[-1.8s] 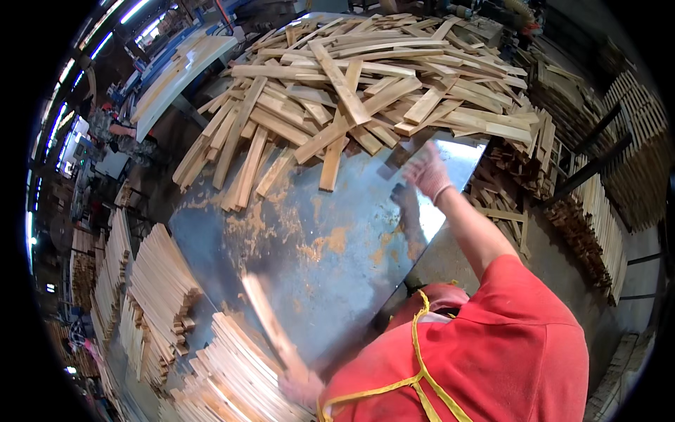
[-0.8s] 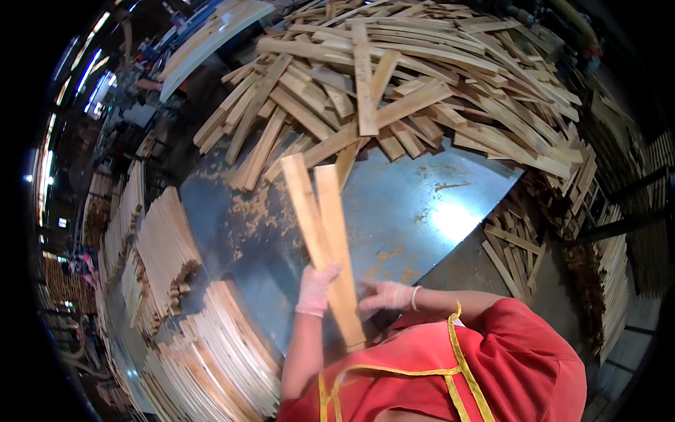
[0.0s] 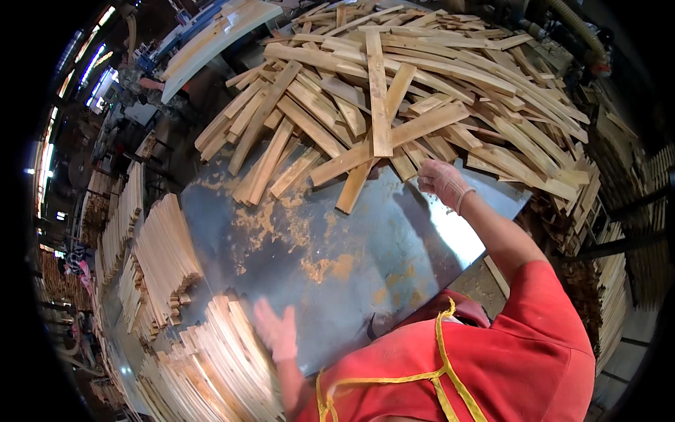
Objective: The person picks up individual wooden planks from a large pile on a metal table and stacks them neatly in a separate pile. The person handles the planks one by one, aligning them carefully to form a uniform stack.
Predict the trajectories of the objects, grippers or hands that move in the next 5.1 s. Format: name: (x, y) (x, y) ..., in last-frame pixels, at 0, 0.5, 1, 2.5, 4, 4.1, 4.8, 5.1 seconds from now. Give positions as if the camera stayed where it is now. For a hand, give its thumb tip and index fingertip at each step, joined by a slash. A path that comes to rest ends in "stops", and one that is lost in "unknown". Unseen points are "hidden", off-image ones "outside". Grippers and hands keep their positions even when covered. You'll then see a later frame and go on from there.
bunch of three wooden planks: (382, 129) (385, 116) (331, 262) (251, 337) hidden hidden hidden hidden
narrow wooden plank: hidden hidden hidden (277, 313) (274, 347) stops
pinkish wooden plank: hidden hidden hidden hidden (306, 196) (311, 211) (300, 250) (276, 315)
wide wooden plank: hidden hidden hidden hidden (325, 142) (330, 152) (333, 195) (292, 303)
tan wooden plank: hidden hidden hidden hidden (324, 217) (326, 235) (329, 273) (329, 273)
light wooden plank: hidden hidden hidden hidden (261, 176) (260, 199) (292, 275) (292, 275)
left hand: (290, 311)/(261, 299) (394, 148)/(362, 130) (373, 317)/(354, 299) (306, 353)/(289, 349) (315, 216)/(318, 210) (314, 232)/(317, 225) (310, 294)/(309, 287) (310, 364)/(300, 357)
right hand: (420, 165)/(414, 167) (382, 149)/(378, 142) (344, 278)/(341, 264) (427, 107)/(427, 94) (362, 205)/(358, 194) (362, 219)/(358, 207) (342, 191)/(342, 189) (319, 301)/(314, 288)

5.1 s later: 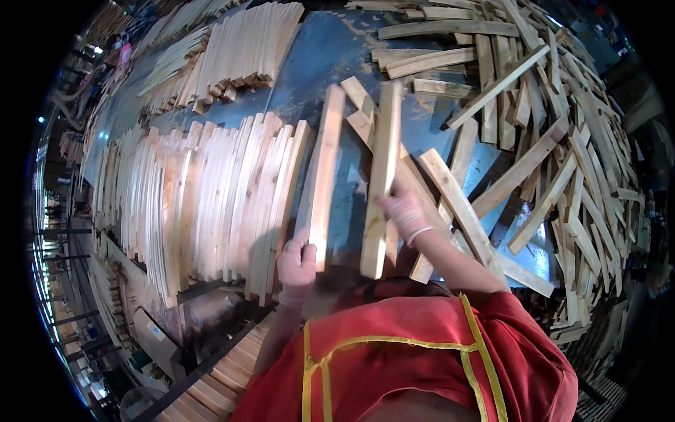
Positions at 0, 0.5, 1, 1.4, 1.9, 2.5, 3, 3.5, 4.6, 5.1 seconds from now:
pinkish wooden plank: (325, 174) (301, 194) (278, 182) hidden hidden hidden hidden hidden hidden hidden
wide wooden plank: (382, 179) (373, 193) (353, 223) (321, 199) (321, 199) hidden hidden hidden hidden hidden
tan wooden plank: (406, 179) (390, 189) (331, 194) (301, 222) (314, 199) (331, 206) (331, 212) hidden hidden hidden
light wooden plank: (369, 110) (369, 110) (369, 110) (369, 110) (369, 110) (369, 110) (369, 110) (388, 139) hidden hidden
knotty wooden plank: (461, 211) (461, 211) (461, 211) (461, 211) (468, 238) (447, 223) (365, 222) hidden hidden hidden
grayish wooden plank: (521, 169) (521, 169) (521, 169) (521, 169) (489, 139) (429, 165) (347, 224) hidden hidden hidden
pale flat wooden plank: (508, 268) (508, 268) (508, 268) (508, 268) (508, 268) (508, 268) (508, 268) (508, 268) (510, 269) (418, 221)
left hand: (312, 245)/(308, 231) (299, 265)/(277, 241) (293, 266)/(275, 238) (313, 252)/(290, 223) (315, 250)/(295, 224) (333, 252)/(314, 223) (307, 272)/(313, 250) (354, 260)/(342, 229) (326, 255)/(311, 229) (393, 249)/(380, 228)
right hand: (377, 198)/(380, 183) (363, 200)/(377, 166) (334, 226)/(354, 197) (365, 204)/(378, 192) (498, 205)/(505, 177) (440, 237)/(449, 197) (348, 252)/(375, 232) (398, 196)/(413, 174) (493, 264)/(498, 252) (465, 227)/(479, 201)

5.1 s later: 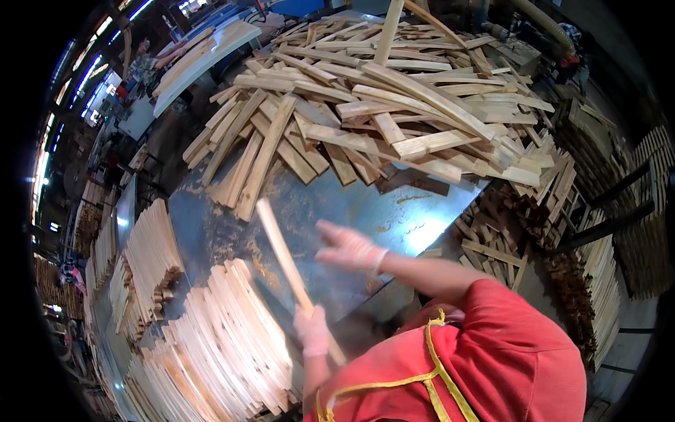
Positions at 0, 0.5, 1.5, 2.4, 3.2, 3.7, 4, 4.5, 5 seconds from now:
pale flat wooden plank: (298, 280) (286, 298) hidden hidden hidden hidden hidden hidden hidden
bunch of three wooden slats: (422, 100) (419, 106) (323, 272) (283, 303) hidden hidden hidden hidden hidden
flat wooden plank: hidden hidden (409, 237) (384, 238) (292, 295) hidden hidden hidden hidden
large bundle of aligned planks: hidden hidden (257, 331) (264, 328) (275, 322) (293, 309) (288, 304) (221, 282) (148, 256)
left hand: (320, 308)/(303, 302) (350, 272)/(326, 252) (348, 312)/(338, 303) (259, 374)/(250, 376) (262, 417)/(267, 421) (275, 372)/(284, 374) (284, 337)/(272, 348) (224, 323)/(214, 325) (138, 274)/(139, 277)
right hand: (324, 253)/(325, 225) (443, 103)/(453, 94) (340, 285)/(343, 258) (412, 238)/(392, 212) (303, 313)/(307, 284) (300, 272)/(299, 254) (305, 277)/(303, 262) (243, 258)/(244, 247) (146, 232)/(150, 223)

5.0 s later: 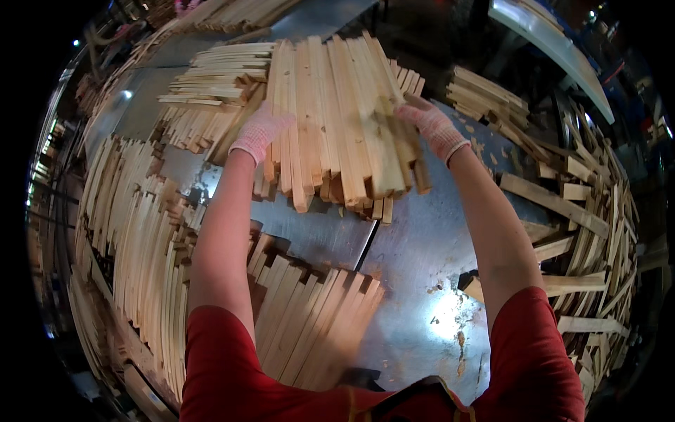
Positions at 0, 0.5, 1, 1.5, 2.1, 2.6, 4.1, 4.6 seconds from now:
pair of long wooden planks: hidden (543, 276) (538, 300) (434, 362) (361, 364) (361, 364) hidden hidden
yellowish wooden plank: (543, 285) (543, 285) (554, 326) (456, 375) (366, 366) hidden hidden hidden
straight wooden plank: hidden hidden hidden (512, 381) (512, 381) (465, 361) (368, 374) hidden
long tan wooden plank: hidden hidden hidden (586, 358) (586, 358) (586, 358) (476, 416) outside
long pale wooden plank: hidden hidden hidden hidden hidden hidden (569, 334) (487, 340)
left hand: (291, 116)/(282, 114) (417, 310)/(431, 274) (468, 329)/(469, 296) (365, 396)/(359, 386) (353, 415)/(345, 394) (448, 384)/(451, 368) (427, 397)/(431, 373) (398, 412)/(398, 399)
right hand: (396, 109)/(403, 99) (480, 362)/(485, 351) (566, 338)/(564, 333) (457, 378)/(455, 368) (419, 381)/(436, 355) (509, 326)/(522, 306) (514, 353)/(520, 339) (502, 360)/(510, 324)

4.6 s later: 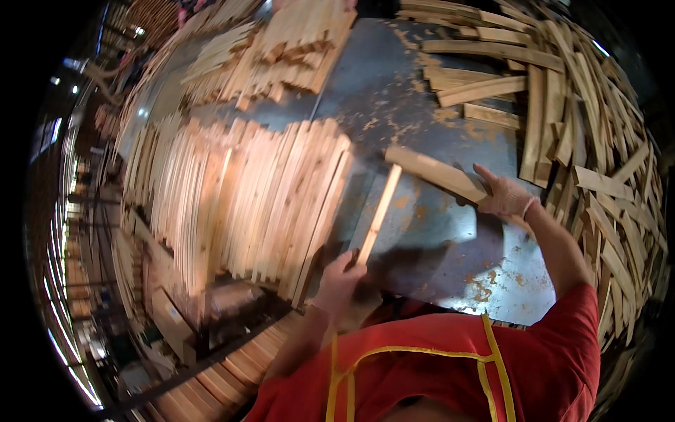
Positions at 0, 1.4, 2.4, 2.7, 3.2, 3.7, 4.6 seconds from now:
long pale wooden plank: (454, 185) (332, 194) hidden hidden hidden hidden hidden
small bundle of aligned planks: hidden hidden (343, 222) (332, 223) (344, 219) (339, 213) (354, 204)
left hand: (361, 266)/(363, 255) (331, 283)/(324, 267) (208, 232)/(192, 217) (244, 284)/(251, 281) (314, 285)/(323, 284) (311, 283)/(327, 285) (229, 243)/(219, 224)
right hand: (482, 210)/(477, 166) (325, 208)/(336, 197) (337, 243)/(352, 228) (334, 250)/(344, 227) (357, 241)/(362, 221) (363, 235)/(364, 224) (355, 237)/(372, 217)

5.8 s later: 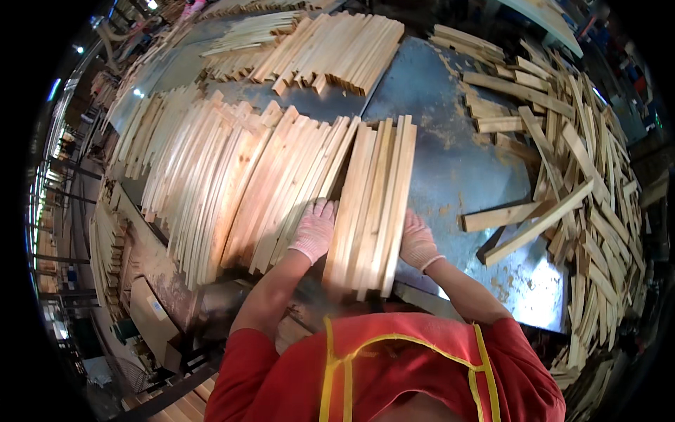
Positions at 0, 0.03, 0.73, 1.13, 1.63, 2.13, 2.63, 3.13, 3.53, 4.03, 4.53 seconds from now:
small bundle of aligned planks: (371, 206) (368, 209) (364, 211) (359, 218) (365, 209) (356, 207) (351, 189) (351, 189) (351, 189) (351, 189) hidden
smooth wooden plank: (540, 222) (540, 222) (527, 228) (412, 224) (389, 207) (364, 210) hidden hidden hidden hidden hidden
golden wooden plank: (506, 215) (506, 215) (506, 215) (506, 215) (506, 215) (506, 215) (539, 207) (488, 220) (497, 223) (452, 223) (433, 208)
two wooden planks: hidden hidden hidden hidden (529, 161) (529, 161) (529, 161) (508, 168) (486, 179) (414, 214) (383, 202)
left hand: (327, 222)/(331, 202) (325, 226)/(329, 207) (348, 293)/(344, 280) (307, 284)/(314, 286) (314, 220)/(334, 223) (268, 229)/(252, 203) (273, 214)/(258, 191) (414, 257)/(411, 225) (416, 255)/(415, 225) (403, 246)/(389, 224) (390, 225)/(382, 191)
right hand: (398, 238)/(402, 213) (397, 242)/(402, 216) (528, 229)/(530, 229) (407, 245)/(410, 234) (381, 236)/(386, 226) (367, 226)/(374, 202) (521, 214)/(526, 220) (506, 181)/(518, 158) (487, 209)/(503, 186) (388, 275)/(391, 254) (575, 273)/(564, 265)

